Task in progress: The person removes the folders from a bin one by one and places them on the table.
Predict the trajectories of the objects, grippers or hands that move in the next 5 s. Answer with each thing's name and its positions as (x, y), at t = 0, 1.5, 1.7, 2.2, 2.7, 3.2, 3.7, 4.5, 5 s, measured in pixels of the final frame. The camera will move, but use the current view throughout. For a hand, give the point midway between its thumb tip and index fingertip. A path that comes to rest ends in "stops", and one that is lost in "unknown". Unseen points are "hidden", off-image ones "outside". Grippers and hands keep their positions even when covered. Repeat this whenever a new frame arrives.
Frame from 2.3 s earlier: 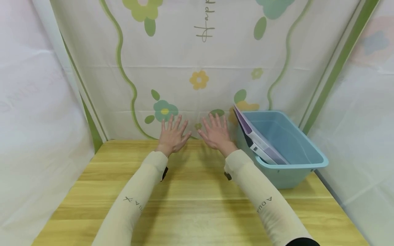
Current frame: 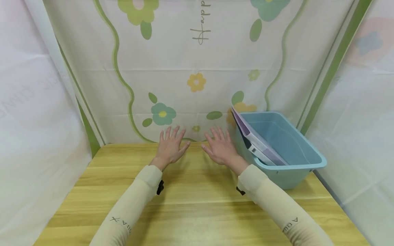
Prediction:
left hand: (187, 136) (188, 139) (188, 139) (187, 140) (188, 138) (190, 137) (194, 135) (203, 134) (209, 132)
right hand: (204, 139) (207, 151) (207, 151) (211, 154) (216, 158) (222, 163) (228, 166) (241, 167) (252, 168)

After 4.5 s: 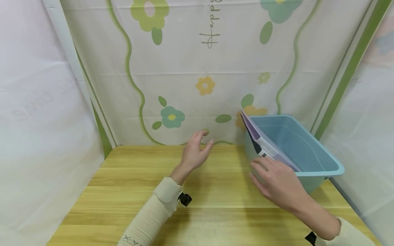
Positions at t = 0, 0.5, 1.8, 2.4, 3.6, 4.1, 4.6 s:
left hand: (211, 137) (217, 136) (241, 136) (245, 137) (255, 138) (257, 137) (258, 134)
right hand: (250, 172) (262, 173) (293, 175) (297, 173) (307, 180) stops

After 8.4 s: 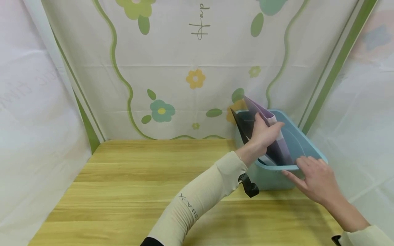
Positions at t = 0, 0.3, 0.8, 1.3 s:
left hand: (272, 116) (274, 120) (277, 123) (275, 125)

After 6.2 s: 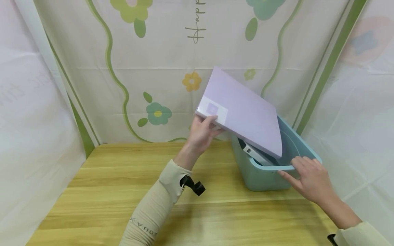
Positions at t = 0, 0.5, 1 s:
light purple folder: (241, 111) (236, 111) (232, 112)
left hand: (215, 109) (208, 108) (201, 108)

